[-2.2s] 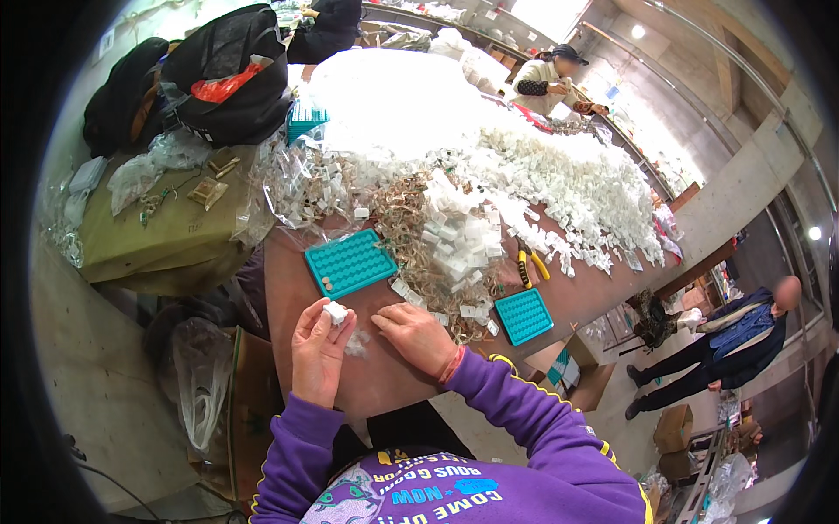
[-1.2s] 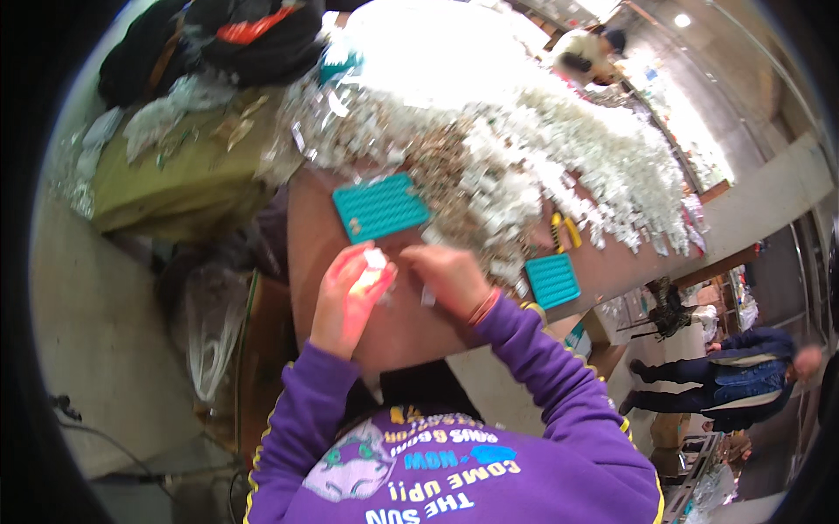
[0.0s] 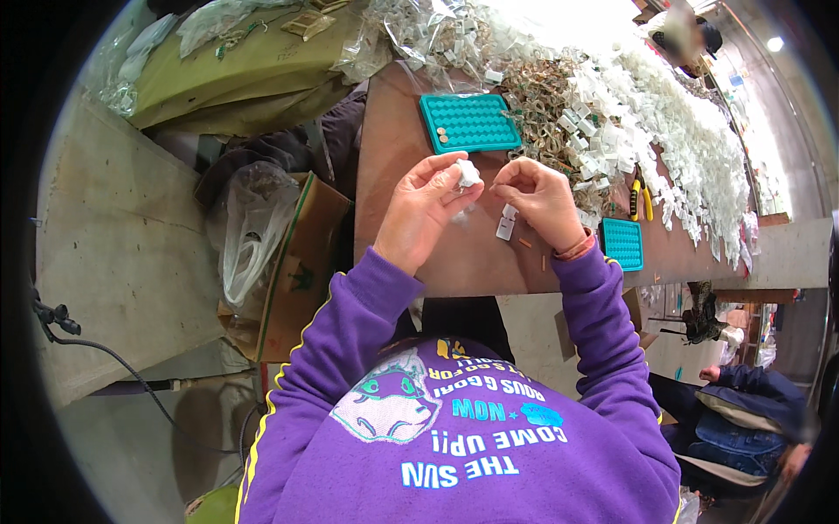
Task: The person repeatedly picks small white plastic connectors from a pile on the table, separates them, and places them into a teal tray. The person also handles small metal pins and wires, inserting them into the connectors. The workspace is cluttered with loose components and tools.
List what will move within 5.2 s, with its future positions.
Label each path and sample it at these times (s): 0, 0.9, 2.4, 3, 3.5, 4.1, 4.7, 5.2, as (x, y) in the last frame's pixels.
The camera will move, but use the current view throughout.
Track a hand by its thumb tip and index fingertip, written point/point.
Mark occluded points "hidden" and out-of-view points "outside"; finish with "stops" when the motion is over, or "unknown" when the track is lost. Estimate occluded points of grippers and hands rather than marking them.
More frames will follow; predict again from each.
white hinged plastic case: (467, 173) (485, 207) hidden hidden hidden hidden hidden hidden
white hinged plastic case: hidden hidden hidden hidden (462, 188) (438, 231) (453, 210) (447, 201)
wire bundle with small green circuit board: hidden hidden hidden hidden hidden (557, 184) (565, 166) (565, 155)
left hand: (450, 168)/(461, 156) (482, 198)/(484, 192) (512, 116)/(533, 94) (507, 168)/(510, 160) (453, 189)/(449, 178) (429, 206)/(447, 194) (480, 211)/(478, 204) (460, 201)/(457, 177)
right hand: (499, 190)/(499, 185) (500, 209)/(480, 187) (520, 246)/(523, 241) (554, 238)/(556, 231) (527, 227)/(524, 210) (554, 189)/(559, 175) (569, 166)/(566, 148) (571, 160)/(561, 139)

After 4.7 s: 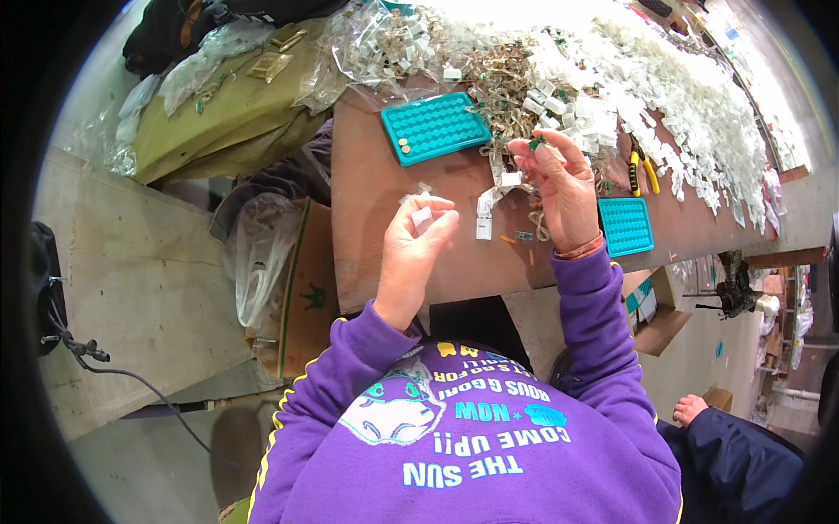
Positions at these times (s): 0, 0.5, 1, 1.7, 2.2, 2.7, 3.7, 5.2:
white hinged plastic case: (422, 219) (417, 210) (439, 200) (460, 216) (476, 237) (454, 223) (459, 233) (460, 231)
wire bundle with small green circuit board: (535, 152) (532, 140) (504, 199) (478, 251) (502, 292) (479, 284) (480, 285) (488, 305)
left hand: (449, 216)/(448, 208) (427, 209)/(427, 184) (442, 213)/(442, 195) (459, 240)/(451, 223) (468, 264)/(461, 250) (460, 248)/(447, 234) (456, 234)/(453, 235) (461, 248)/(447, 240)
right hand: (539, 151)/(533, 132) (538, 144)/(525, 124) (511, 193)/(490, 180) (475, 244)/(470, 242) (469, 251)/(472, 256) (475, 273)/(469, 270) (470, 260)/(477, 258) (479, 278)/(475, 278)

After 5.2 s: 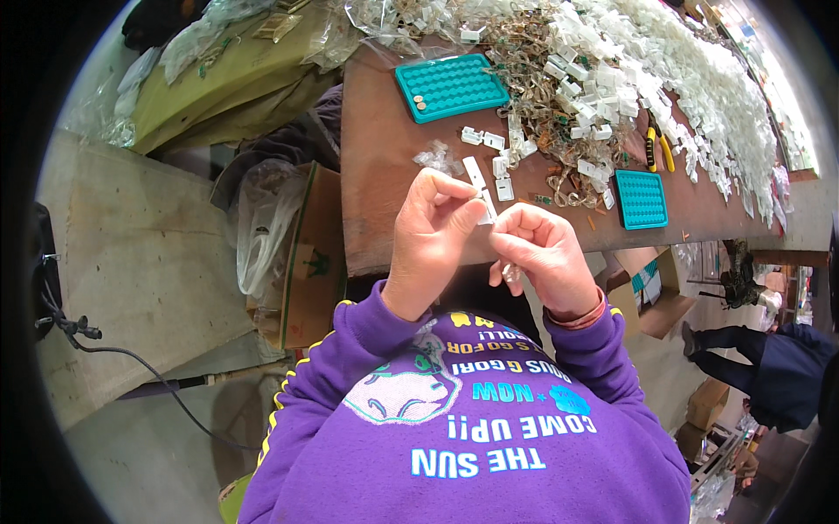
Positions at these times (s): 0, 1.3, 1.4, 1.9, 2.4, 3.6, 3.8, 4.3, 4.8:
white hinged plastic case: (480, 189) (472, 184) (471, 184) (451, 162) (390, 105) (416, 98) (419, 98) (412, 100) (389, 102)
wire bundle with small green circuit board: (507, 269) (488, 259) (484, 253) (454, 216) hidden hidden hidden (412, 167) (413, 161)
left hand: (480, 207)/(466, 198) (468, 199)/(458, 193) (461, 193)/(460, 192) (436, 167)/(445, 169) (376, 110)/(384, 110) (409, 106)/(414, 104) (407, 108)/(414, 105) (395, 107)/(407, 105) (374, 109)/(381, 105)
right hand: (498, 239)/(493, 239) (485, 229)/(482, 229) (482, 227)/(480, 225) (457, 205)/(461, 192) (426, 103)/(420, 93) (427, 106)/(427, 100) (429, 112)/(425, 104) (424, 121)/(408, 106) (472, 114)/(474, 104)

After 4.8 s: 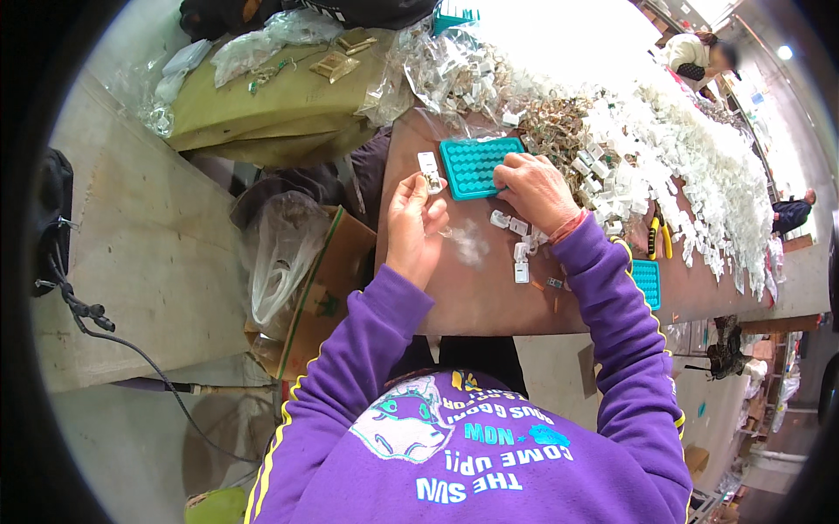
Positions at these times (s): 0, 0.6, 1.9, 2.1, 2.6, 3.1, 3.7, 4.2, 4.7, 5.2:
white hinged plastic case: (430, 172) (428, 170) (421, 168) (423, 170) (429, 169) (434, 170) (437, 169) (453, 173) stops
wire bundle with small green circuit board: (443, 232) (434, 228) (420, 226) (424, 227) (431, 227) (434, 225) (437, 228) (447, 231) stops
nearly empty teal tray: (481, 168) (606, 161) (641, 281) (637, 283) stops
teal tray full of button batteries: hidden (486, 168) (486, 168) (486, 168) (486, 168) (484, 167) (475, 181) stops
left hand: (416, 176)/(423, 173) (416, 175)/(422, 173) (404, 173)/(414, 171) (407, 174)/(419, 172) (414, 174)/(421, 172) (419, 174)/(424, 171) (420, 173)/(428, 171) (436, 173)/(446, 171) stops
right hand: (501, 195)/(504, 186) (610, 197)/(610, 183) (633, 305)/(640, 288) (618, 303)/(626, 289) (529, 217)/(527, 205) (503, 196)/(498, 191) (500, 185)/(498, 184) (506, 166)/(505, 162) (508, 168)/(510, 163) (518, 151)/(511, 142)

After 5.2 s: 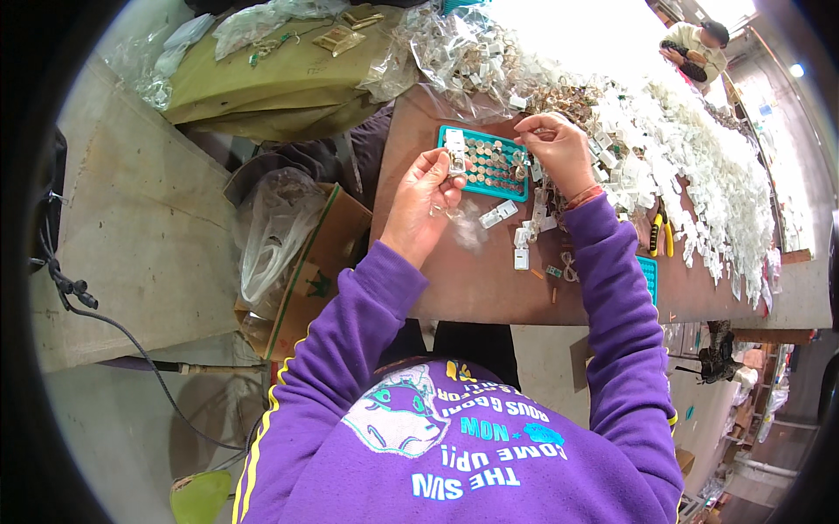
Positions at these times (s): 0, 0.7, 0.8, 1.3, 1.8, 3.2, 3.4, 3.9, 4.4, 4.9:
white hinged plastic case: (455, 151) (477, 160) (479, 161) (468, 153) (505, 236) (487, 271) (479, 265) (473, 228) (480, 239) (471, 231)
wire bundle with small green circuit board: (444, 211) (446, 217) (446, 218) (447, 222) hidden hidden (459, 294) (457, 251) hidden hidden
silver button battery: (518, 136) (477, 165) (477, 166) hidden hidden hidden hidden hidden hidden hidden
left hand: (440, 152)/(446, 150) (463, 164)/(467, 161) (463, 164)/(467, 161) (452, 160)/(460, 155) (490, 217)/(510, 211) (480, 268)/(486, 264) (460, 256)/(474, 246) (455, 224)/(467, 210) (462, 236)/(472, 221) (453, 229)/(466, 215)
right hand: (524, 135)/(517, 125) (481, 167)/(487, 161) (480, 169)/(486, 162) (480, 175)/(474, 155) (510, 231)/(515, 214) (487, 280)/(490, 258) (485, 279)/(487, 255) (507, 249)/(509, 240) (510, 241)/(509, 234) (512, 240)/(512, 238)

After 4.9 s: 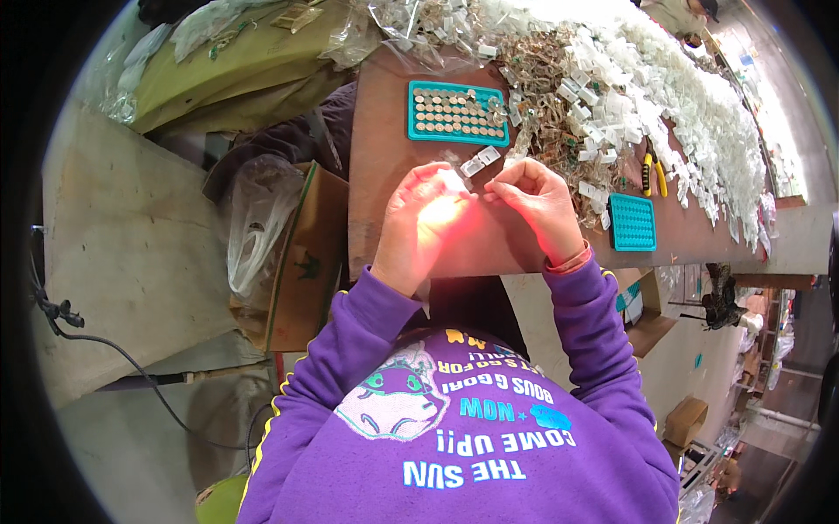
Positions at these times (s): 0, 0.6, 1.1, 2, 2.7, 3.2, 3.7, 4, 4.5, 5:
white hinged plastic case: (452, 181) (426, 190) (444, 186) (477, 212) (471, 203) (463, 205) (462, 204) (484, 229) hidden hidden
left hand: (433, 181)/(445, 166) (405, 181)/(423, 176) (423, 185)/(440, 173) (465, 202)/(473, 193) (459, 196)/(471, 187) (449, 197)/(461, 189) (446, 193)/(460, 187) (475, 220)/(481, 211) (570, 42)/(562, 15) (573, 0)/outside
right hand: (498, 188)/(498, 186) (462, 206)/(458, 191) (470, 205)/(467, 195) (488, 219)/(467, 194) (491, 205)/(493, 198) (472, 215)/(480, 204) (471, 212)/(478, 200) (502, 204)/(508, 199) (538, 231)/(543, 226) (544, 232)/(549, 227)

